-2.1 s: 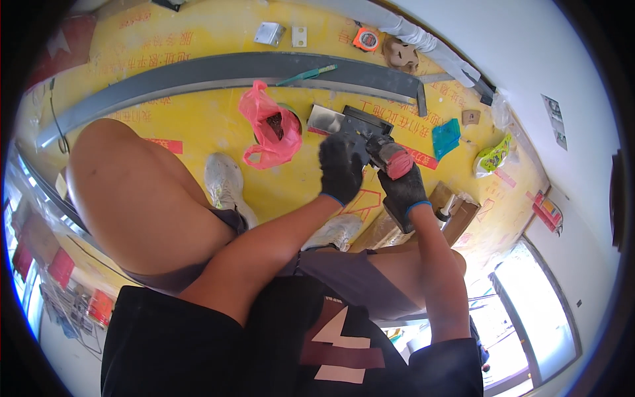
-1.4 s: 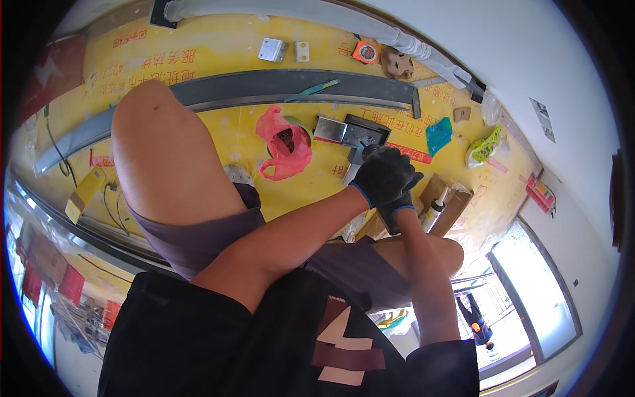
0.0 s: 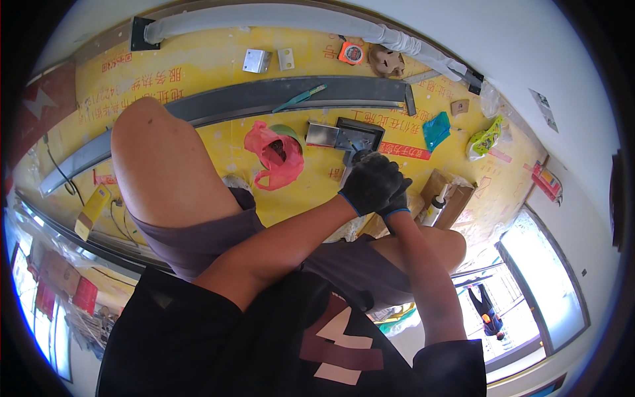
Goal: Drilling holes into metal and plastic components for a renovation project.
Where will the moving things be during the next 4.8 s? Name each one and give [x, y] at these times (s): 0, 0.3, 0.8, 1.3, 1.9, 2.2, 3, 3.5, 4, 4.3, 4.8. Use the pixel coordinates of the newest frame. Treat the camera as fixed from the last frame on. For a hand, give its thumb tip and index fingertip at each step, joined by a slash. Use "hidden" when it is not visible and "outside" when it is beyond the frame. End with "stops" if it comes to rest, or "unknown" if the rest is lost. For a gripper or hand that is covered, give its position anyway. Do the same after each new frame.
left hand: [406, 185]/[394, 180] [403, 185]/[393, 180] [402, 184]/[393, 178] [402, 185]/[394, 179] [403, 183]/[393, 178] [403, 183]/[391, 178] [400, 184]/[393, 178] [401, 184]/[395, 178] [400, 183]/[395, 178] [399, 181]/[393, 175] [401, 172]/[392, 168]
right hand: [363, 187]/[367, 170] [362, 187]/[367, 170] [362, 188]/[367, 170] [361, 189]/[368, 171] [363, 189]/[369, 173] [362, 189]/[368, 173] [366, 188]/[372, 176] [365, 188]/[372, 177] [367, 184]/[373, 169] [367, 186]/[373, 174] [369, 170]/[374, 162]

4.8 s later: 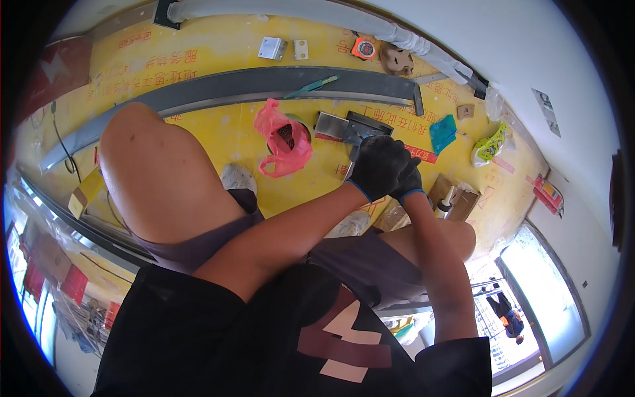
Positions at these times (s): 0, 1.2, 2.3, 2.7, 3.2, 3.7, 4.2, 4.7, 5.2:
black and red cordless drill: [382, 156] [427, 137] [445, 167] [452, 183] [443, 180] [449, 182] [448, 184] [449, 179] [436, 178]
left hand: [409, 164]/[400, 160] [335, 137]/[343, 122] [355, 126]/[356, 119] [353, 127]/[355, 122] [352, 127]/[354, 120] [351, 127]/[354, 121] [353, 128]/[357, 121] [354, 120]/[353, 119] [371, 125]/[372, 124]
right hand: [375, 167]/[380, 160] [415, 137]/[414, 131] [446, 155]/[440, 141] [461, 178]/[450, 175] [451, 173]/[435, 166] [457, 176]/[446, 170] [455, 180]/[445, 177] [453, 173]/[442, 161] [428, 182]/[425, 167]

